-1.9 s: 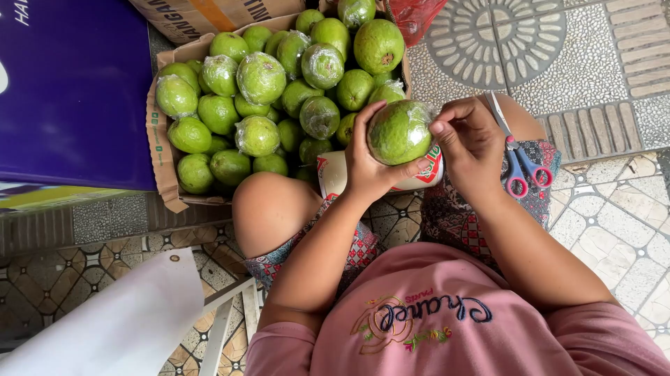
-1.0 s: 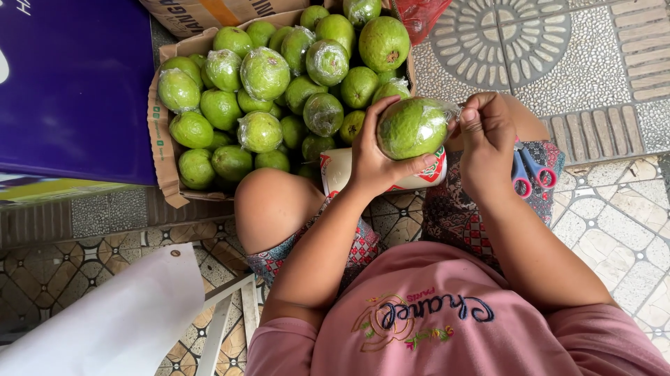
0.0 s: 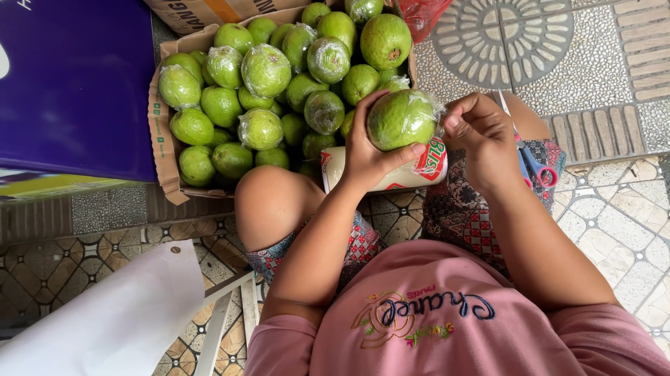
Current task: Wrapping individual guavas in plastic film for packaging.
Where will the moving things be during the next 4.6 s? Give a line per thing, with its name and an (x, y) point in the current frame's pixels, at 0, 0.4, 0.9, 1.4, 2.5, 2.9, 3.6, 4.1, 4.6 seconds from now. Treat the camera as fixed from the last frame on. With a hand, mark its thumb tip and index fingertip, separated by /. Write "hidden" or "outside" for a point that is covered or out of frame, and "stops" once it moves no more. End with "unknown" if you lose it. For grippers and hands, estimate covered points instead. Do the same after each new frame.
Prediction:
green guava in plastic film: (401, 120) (402, 119) (395, 117) (401, 123) (372, 101) (395, 116) (410, 134) (263, 92) (201, 138)
left hand: (431, 150)/(391, 92) (426, 148)/(394, 93) (422, 141)/(389, 93) (417, 139)/(396, 100) (350, 104)/(371, 95) (402, 118)/(387, 108) (406, 153)/(401, 130) (280, 111)/(249, 86) (205, 128)/(185, 148)
right hand: (447, 115)/(452, 121) (469, 99)/(470, 107) (432, 114)/(437, 118) (446, 101)/(458, 107) (406, 130)/(410, 141) (421, 123)/(432, 97) (440, 101)/(406, 100) (372, 199)/(349, 153) (372, 193)/(353, 153)

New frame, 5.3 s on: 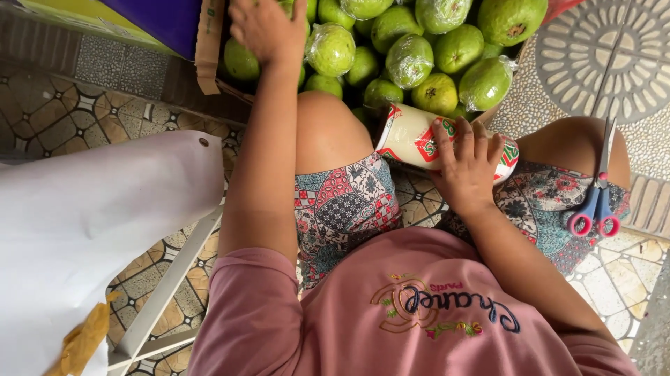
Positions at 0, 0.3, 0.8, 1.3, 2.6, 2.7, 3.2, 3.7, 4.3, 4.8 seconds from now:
small guava in plastic film: (409, 61) (412, 58) (417, 52) (219, 43) outside outside (232, 2) stops
yellow-green guava: (434, 94) (434, 94) (434, 94) (434, 94) (434, 94) (434, 94) (434, 94) (434, 94) (441, 81) (424, 50)
oval guava in plastic film: (486, 84) (486, 84) (486, 84) (486, 84) (486, 84) (486, 84) (486, 84) (486, 84) (486, 84) (468, 78)
left hand: outside/(272, 7) (433, 97)/(449, 32) (403, 77)/(426, 29) (223, 46)/(190, 27) (233, 6)/outside outside (406, 48)/(412, 23) (441, 105)/(422, 58) (438, 94)/(427, 66) (432, 68)/(409, 21)
right hand: (439, 166)/(438, 118) (440, 165)/(441, 117) (439, 167)/(438, 118) (436, 168)/(435, 119) (437, 157)/(442, 109) (441, 157)/(444, 109) (437, 163)/(443, 112) (442, 156)/(445, 111) (462, 101)/(515, 50) (459, 99)/(483, 55)

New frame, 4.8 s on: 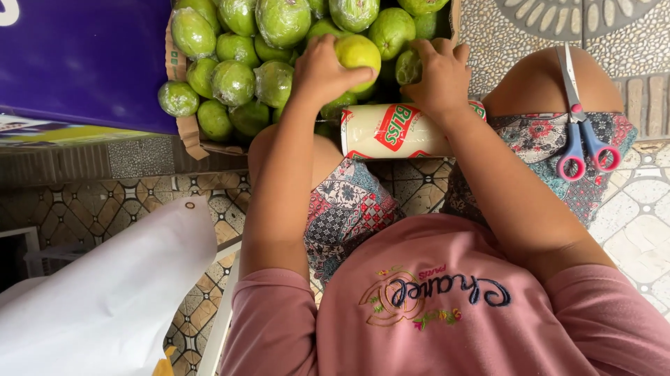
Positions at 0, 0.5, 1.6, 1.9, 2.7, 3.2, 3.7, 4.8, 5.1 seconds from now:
yellow-green guava: (356, 62) (365, 40) (455, 112) (453, 112) (449, 113) (453, 110) (462, 102) (450, 100) (415, 123)
roll of plastic film: (411, 131) (411, 131) (400, 134) (399, 134) (402, 134) (401, 135) (402, 135) (400, 142) (401, 141)
left hand: (369, 74)/(334, 42) (346, 35)/(365, 33) (352, 145)/(345, 143) (347, 137)/(342, 130) (342, 144)/(345, 143) (351, 146)/(358, 140) (378, 157)/(374, 156) (419, 171)/(422, 165) (421, 172)/(421, 169)
right hand: (412, 89)/(415, 41) (409, 58)/(423, 29) (470, 131)/(467, 72) (480, 124)/(461, 73) (461, 129)/(462, 80) (477, 122)/(466, 78) (489, 112)/(474, 71) (468, 111)/(467, 61) (427, 150)/(415, 95)

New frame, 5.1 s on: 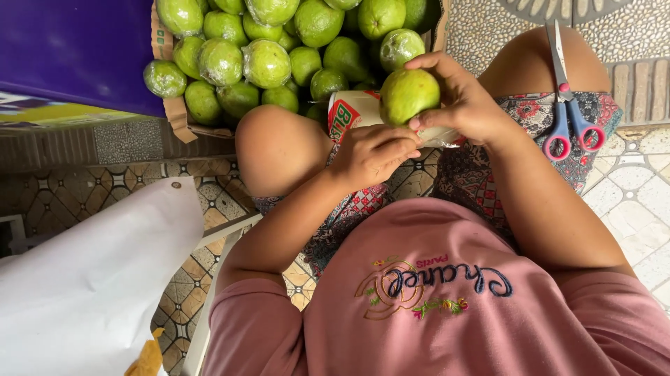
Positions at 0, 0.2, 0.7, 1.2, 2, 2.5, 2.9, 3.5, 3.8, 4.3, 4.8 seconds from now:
yellow-green guava: (409, 97) (405, 99) (404, 108) (402, 109) (394, 112) (389, 119) (407, 107) (399, 95) (416, 92) (416, 111) (405, 99)
left hand: (415, 147)/(415, 144) (418, 145)/(416, 142) (411, 78)/(404, 81) (404, 86)/(407, 83) (400, 70)/(405, 68) (356, 49)/(382, 59) (368, 88)/(398, 38) (407, 109)/(402, 83) (389, 89)/(408, 71) (425, 139)/(419, 67) (413, 131)/(400, 69)
right hand: (421, 126)/(409, 68) (421, 133)/(400, 77) (442, 82)/(422, 61) (457, 94)/(467, 94) (393, 135)/(374, 103) (393, 154)/(367, 107) (406, 126)/(397, 69) (399, 81)/(411, 45) (414, 111)/(403, 62) (414, 79)/(406, 75) (571, 145)/(595, 104)

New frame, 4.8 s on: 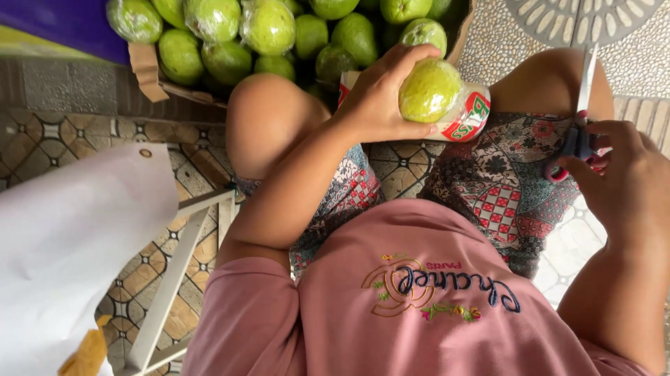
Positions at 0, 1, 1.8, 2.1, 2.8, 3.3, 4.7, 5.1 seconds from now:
yellow-green guava: (430, 90) (420, 88) (433, 90) (446, 89) (510, 91) (450, 41) outside (345, 14)
roll of plastic film: (415, 111) (415, 111) (415, 111) (415, 111) (415, 111) (415, 111) (374, 150) (368, 196)
blue and pink scissors: (580, 127) hidden (507, 139) (461, 127) (527, 130) (583, 133) stops
left hand: (427, 126)/(436, 55) (422, 127)/(425, 53) (428, 122)/(444, 50) (443, 124)/(464, 46) (510, 144)/(530, 24) (440, 63)/(443, 16) outside (363, 47)/outside
right hand: (568, 164)/(599, 130) (610, 82)/(610, 75) (534, 180)/(540, 128) (491, 159)/(492, 108) (458, 125)/(475, 72) (588, 159)/(605, 117) (397, 180)/(393, 121) (392, 222)/(381, 165)

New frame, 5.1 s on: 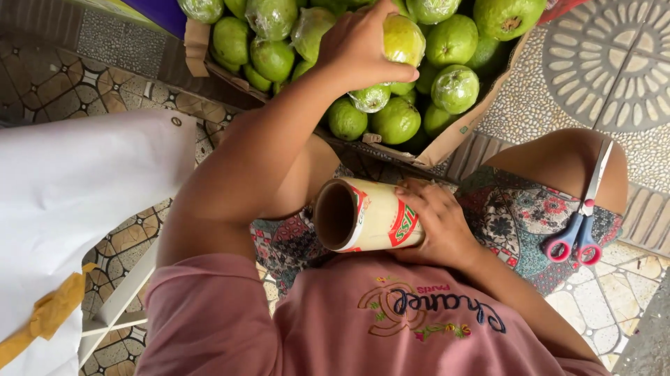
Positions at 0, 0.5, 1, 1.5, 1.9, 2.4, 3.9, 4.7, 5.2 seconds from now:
yellow-green guava: (400, 42) (420, 60) (428, 71) (419, 59) stops
oval guava in plastic film: (454, 89) (454, 89) (454, 89) (454, 89) (462, 88) (487, 41) hidden hidden hidden
unwrapped green guava: (452, 41) (452, 41) (452, 41) (452, 41) (452, 41) (452, 41) (465, 61) (564, 96) (634, 182)
roll of plastic film: (377, 215) (434, 207) (426, 194) (453, 132) (445, 148) (439, 148) (446, 153) (444, 149) (444, 160)
left hand: (408, 76)/(393, 19) (415, 86)/(420, 21) (424, 106)/(438, 32) (413, 177)/(448, 102) (412, 162)/(427, 116) (411, 173)/(426, 115) (409, 178)/(428, 125) (403, 168)/(464, 127) (444, 183)/(452, 178)
right hand: (393, 246)/(398, 190) (433, 258)/(474, 194) (419, 223)/(428, 170) (442, 162)/(453, 109) (455, 93)/(495, 48) (470, 55)/(514, 18) (465, 87)/(482, 27) (567, 120)/(596, 77) outside/(627, 153)

